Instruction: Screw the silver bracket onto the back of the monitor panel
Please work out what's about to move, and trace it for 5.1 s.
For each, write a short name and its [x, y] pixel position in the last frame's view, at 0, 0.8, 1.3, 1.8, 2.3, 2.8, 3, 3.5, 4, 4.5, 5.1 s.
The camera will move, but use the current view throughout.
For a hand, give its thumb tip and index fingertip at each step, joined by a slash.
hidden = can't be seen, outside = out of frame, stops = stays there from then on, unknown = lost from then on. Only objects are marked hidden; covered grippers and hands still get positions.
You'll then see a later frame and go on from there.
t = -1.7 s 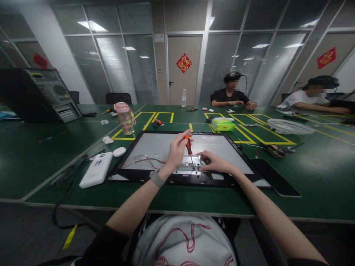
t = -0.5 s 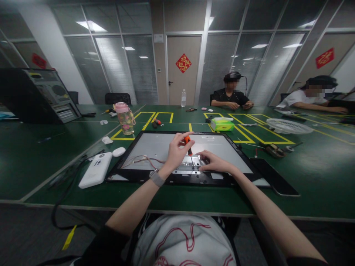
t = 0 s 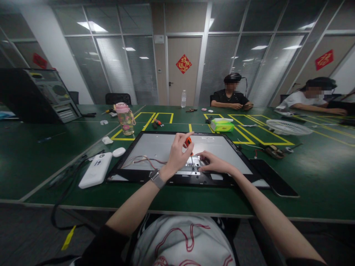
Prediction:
orange and black screwdriver: [190, 148] [189, 149] [186, 148] [174, 145] [176, 146] [173, 148] [173, 148] [175, 147] [175, 148] [176, 147] [173, 149]
left hand: [192, 144]/[195, 133] [190, 146]/[194, 135] [187, 147]/[189, 133] [177, 140]/[172, 131] [178, 144]/[177, 134] [177, 141]/[176, 138] [172, 137]/[177, 135] [174, 137]/[178, 131] [176, 139]/[180, 132] [177, 139]/[177, 131] [176, 138]/[177, 135]

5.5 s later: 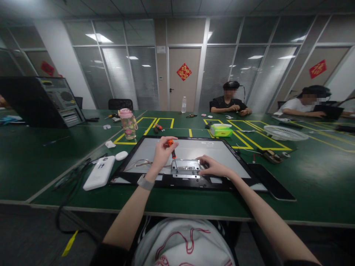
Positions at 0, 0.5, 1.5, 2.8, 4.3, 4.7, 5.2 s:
left hand: [178, 143]/[177, 139] [181, 146]/[180, 140] [176, 144]/[180, 137] [175, 144]/[179, 138] [172, 172]/[179, 158] [173, 171]/[179, 159] [174, 167]/[179, 155]

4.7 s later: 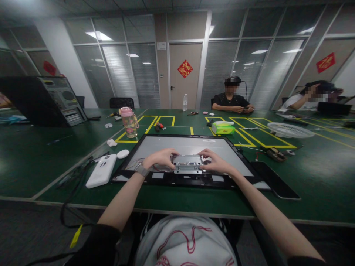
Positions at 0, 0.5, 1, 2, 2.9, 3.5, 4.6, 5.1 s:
left hand: [174, 169]/[181, 157] [175, 165]/[180, 153] [176, 165]/[181, 153] [175, 168]/[181, 154] [175, 170]/[182, 157] [180, 168]/[181, 166] [157, 149]/[156, 151] [158, 159]/[157, 159]

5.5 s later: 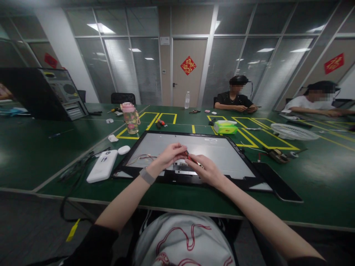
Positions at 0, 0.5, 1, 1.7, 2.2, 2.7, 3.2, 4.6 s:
orange and black screwdriver: [192, 158] [222, 137] [212, 150] [209, 152] [205, 149] stops
left hand: [189, 148]/[185, 151] [179, 145]/[180, 149] [178, 151]/[180, 153] [178, 152]/[181, 153] [179, 152]/[181, 153] [179, 152]/[181, 154] [180, 153]/[181, 156] [175, 168]/[179, 155]
right hand: [194, 166]/[185, 163] [226, 137]/[225, 133] [211, 147]/[211, 139] [207, 150]/[208, 141] [206, 142]/[202, 137] [207, 142]/[204, 137] [207, 144]/[204, 137] [206, 144]/[206, 138]

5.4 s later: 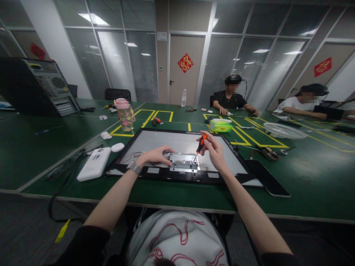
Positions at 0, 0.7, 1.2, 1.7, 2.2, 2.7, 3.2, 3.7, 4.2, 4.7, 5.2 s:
left hand: [171, 165]/[175, 153] [173, 158]/[174, 152] [169, 146]/[165, 151] [172, 148]/[162, 153] [177, 162]/[177, 150] [173, 165]/[176, 153] stops

